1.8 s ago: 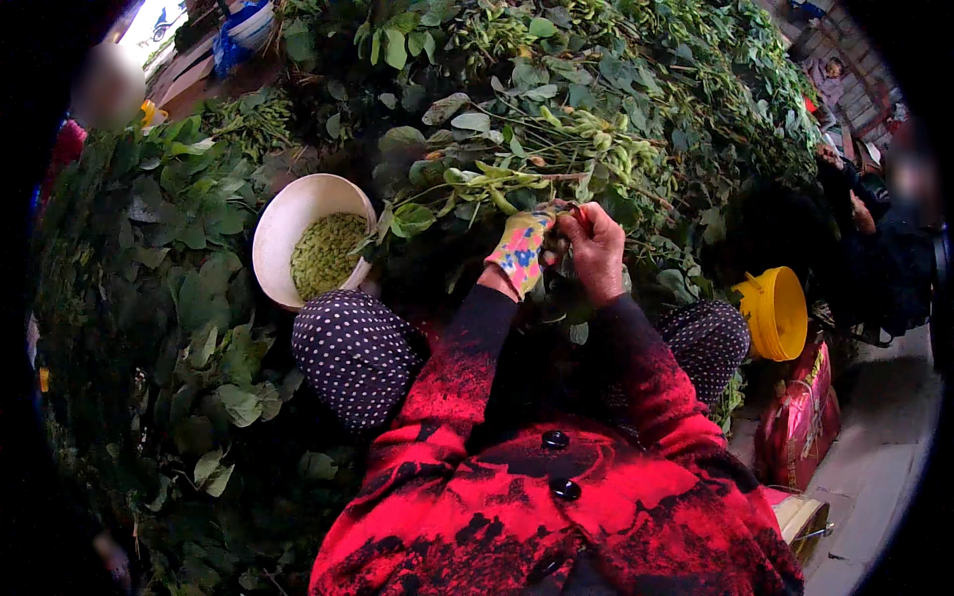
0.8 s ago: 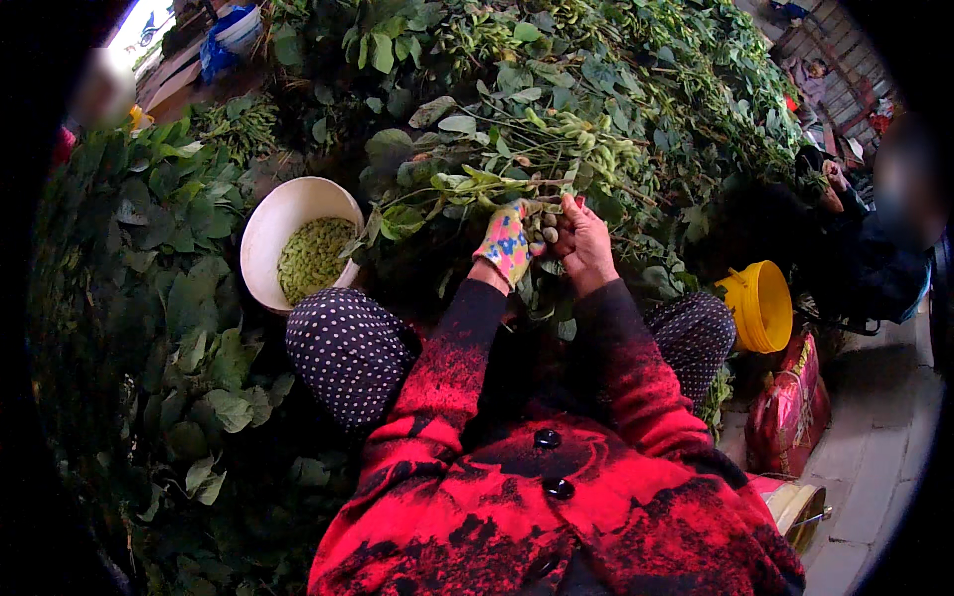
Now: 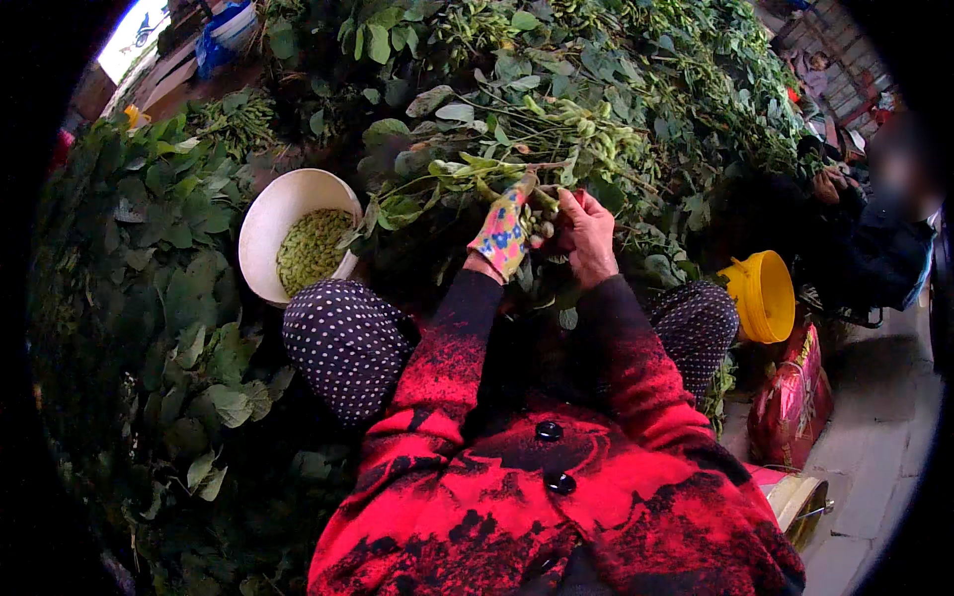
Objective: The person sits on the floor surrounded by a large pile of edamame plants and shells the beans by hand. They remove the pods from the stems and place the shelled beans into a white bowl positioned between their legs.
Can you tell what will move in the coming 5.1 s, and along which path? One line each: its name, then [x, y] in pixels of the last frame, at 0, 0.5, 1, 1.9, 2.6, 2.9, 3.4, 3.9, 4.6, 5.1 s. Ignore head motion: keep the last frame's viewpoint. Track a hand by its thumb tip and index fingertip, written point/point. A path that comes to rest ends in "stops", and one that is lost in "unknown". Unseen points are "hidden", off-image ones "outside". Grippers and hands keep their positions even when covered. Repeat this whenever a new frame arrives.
edamame stem with pods and leaves: [483, 171] [487, 181] [484, 191] [500, 186] [483, 197] [502, 190] [480, 213] [487, 223] [504, 228] [504, 228]
left hand: [532, 182]/[553, 195] [540, 198]/[550, 197] [542, 215]/[556, 199] [451, 241]/[468, 246] [438, 248]/[455, 250] [464, 253]/[461, 232] [444, 244]/[459, 242] [482, 249]/[496, 247] [479, 251]/[496, 252] [532, 261]/[531, 267]
right hand: [568, 192]/[570, 202] [568, 187]/[572, 198] [574, 174]/[576, 185] [611, 156]/[612, 167] [521, 268]/[518, 247] [484, 263]/[477, 248] [511, 249]/[509, 244] [531, 253]/[534, 249] [578, 244]/[574, 237] [574, 238]/[564, 235]

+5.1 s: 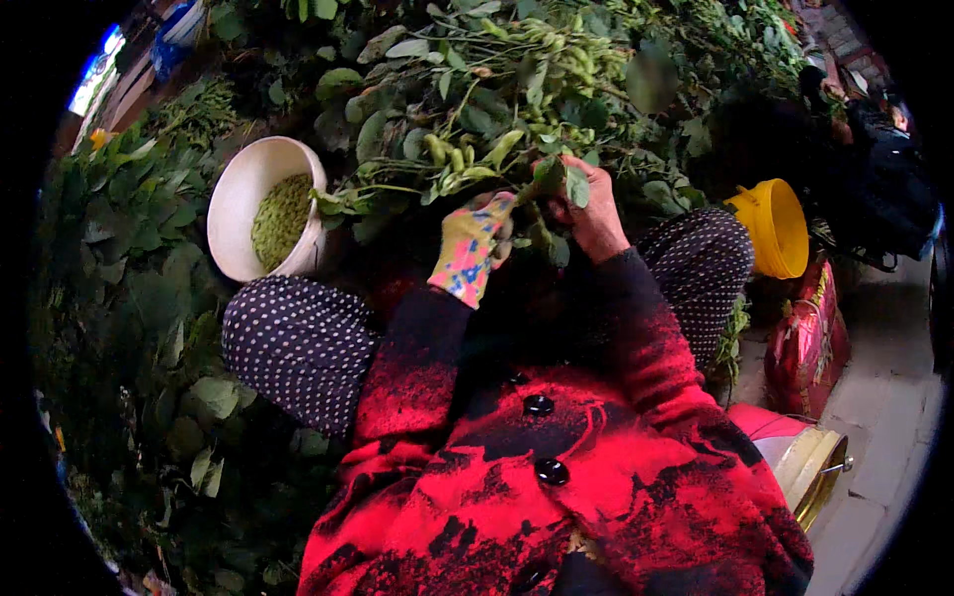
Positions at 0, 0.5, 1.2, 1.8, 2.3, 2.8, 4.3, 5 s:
edamame stem with pods and leaves: [470, 167] [504, 141] [452, 176] [455, 179] [453, 179] [460, 174] [468, 173] [451, 177]
left hand: [505, 199]/[506, 206] [520, 176]/[518, 180] [482, 211]/[485, 215] [489, 214]/[493, 217] [487, 217]/[491, 217] [489, 218]/[492, 218] [509, 236]/[513, 229] [489, 229]/[500, 225]
right hand: [551, 170]/[540, 167] [577, 220]/[574, 222] [517, 234]/[524, 226] [519, 260]/[502, 242] [514, 256]/[510, 266] [516, 248]/[507, 224] [524, 211]/[524, 221] [502, 209]/[507, 216]

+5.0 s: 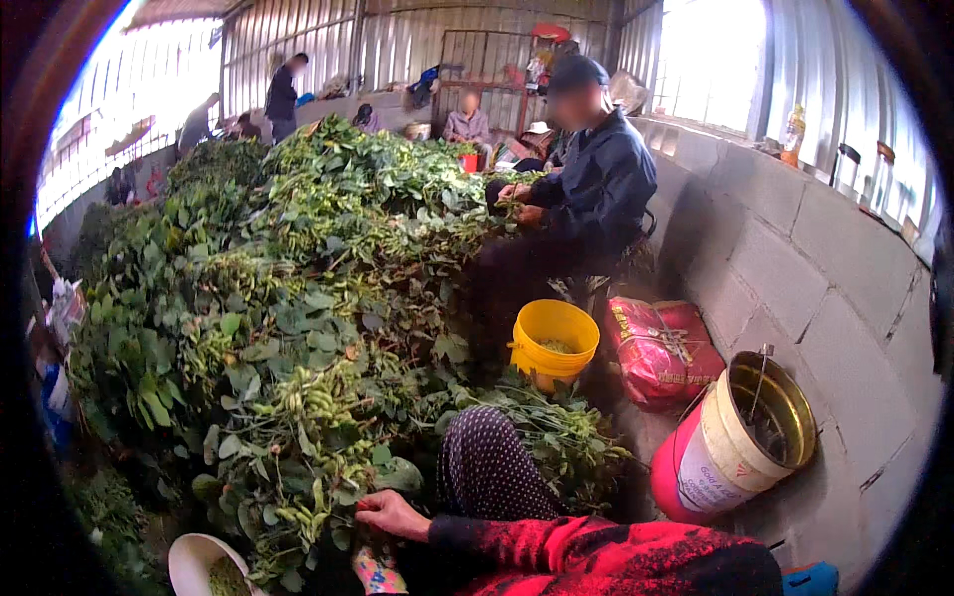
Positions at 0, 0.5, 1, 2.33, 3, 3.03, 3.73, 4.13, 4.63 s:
edamame stem with pods and leaves: [313, 514] [311, 516] [314, 519] [318, 517] [319, 523] [319, 523] [336, 515] stops
left hand: [363, 532]/[370, 523] [366, 525]/[374, 518] [359, 523]/[369, 517] [370, 515]/[382, 512] [364, 520]/[376, 517] [363, 520]/[375, 517] [372, 536]/[385, 532] [373, 540]/[381, 538] [394, 555]/[399, 537]
right hand: [357, 516]/[365, 517] [365, 525]/[365, 517] [384, 530]/[381, 521] [394, 542]/[387, 544] [393, 534]/[381, 533] [394, 533]/[384, 534] [406, 523]/[396, 516] [402, 519]/[394, 510] [406, 512]/[398, 503]

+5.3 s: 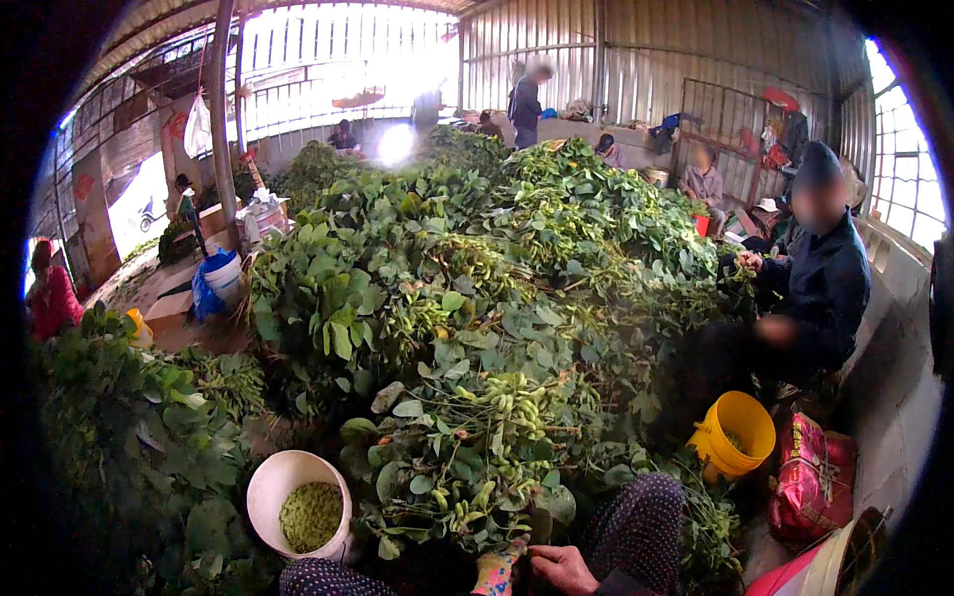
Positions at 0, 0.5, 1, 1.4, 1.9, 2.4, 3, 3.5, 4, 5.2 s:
edamame stem with pods and leaves: [470, 507] [477, 507] [472, 503] [471, 504] [484, 503] [495, 493] [491, 490] [484, 507] [486, 503] [490, 489]
small leafy sprig: hidden hidden hidden hidden [543, 528] [669, 453] hidden hidden hidden hidden
left hand: [511, 542]/[517, 540] [515, 545]/[519, 553] [524, 543]/[523, 542] [518, 553]/[514, 542] [470, 523]/[481, 521] [465, 510]/[476, 507] [461, 505]/[472, 508] [494, 513]/[495, 512] [464, 523]/[480, 518] [270, 463]/[275, 448]
right hand: [528, 563]/[523, 556] [531, 561]/[521, 562] [538, 555]/[534, 560] [535, 556]/[528, 554] [579, 528]/[573, 517] [696, 485]/[696, 467] [597, 509]/[593, 501] [505, 496]/[517, 501] [533, 502]/[536, 490] [518, 483]/[519, 478]

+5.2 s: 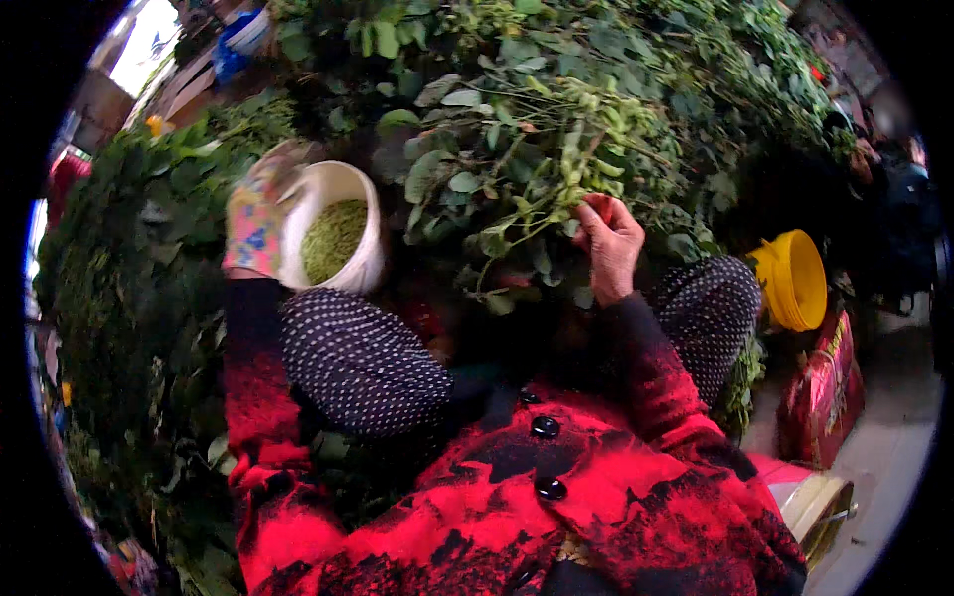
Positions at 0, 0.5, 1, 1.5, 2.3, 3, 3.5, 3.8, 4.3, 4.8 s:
edamame stem with pods and leaves: [549, 206] [573, 202] [575, 205] [569, 213] [572, 207] [567, 208] [570, 219] stops
left hand: [277, 169]/[287, 151] [567, 215]/[572, 235] [570, 225]/[575, 239] [565, 228]/[568, 244] [577, 236]/[561, 245] [561, 244]/[566, 242] [562, 240]/[573, 246] [571, 241]/[578, 248] [573, 232]/[567, 255] [569, 233]/[575, 244]
right hand: [585, 206]/[587, 201] [584, 231]/[590, 225] [581, 244]/[590, 236] [582, 265]/[572, 252] [581, 258]/[573, 257] [592, 235]/[587, 221] [600, 261]/[594, 261] [592, 263]/[589, 271] [586, 279]/[578, 267] [583, 280]/[574, 274]

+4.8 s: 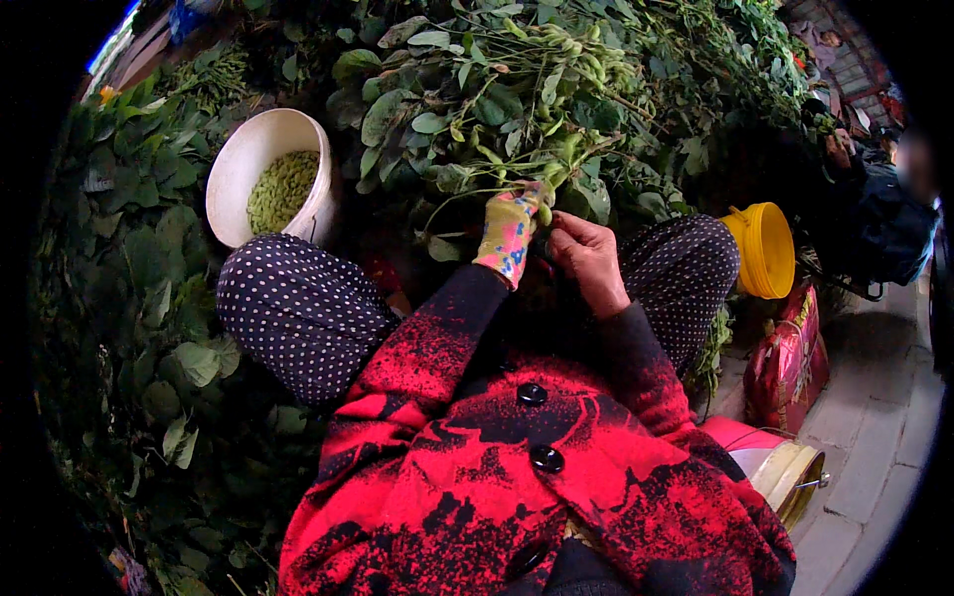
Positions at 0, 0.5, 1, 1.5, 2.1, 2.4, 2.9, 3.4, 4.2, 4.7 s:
edamame stem with pods and leaves: [540, 171] [542, 174] [520, 187] [528, 175] [522, 168] [519, 169] [536, 172] stops
left hand: [539, 182]/[545, 195] [555, 205]/[551, 206] [552, 206]/[556, 201] [549, 202]/[560, 199] [530, 185]/[520, 169] [531, 182]/[524, 195] [532, 192]/[544, 196] [534, 188]/[543, 191] [538, 197]/[539, 194] [536, 206]/[546, 192]
right hand: [555, 232]/[544, 226] [569, 225]/[562, 225] [551, 171]/[557, 155] [530, 122]/[537, 123] [547, 137]/[537, 128] [558, 172]/[558, 174] [555, 217]/[545, 211] [554, 231]/[541, 225] [558, 220]/[548, 216] [591, 202]/[592, 192]

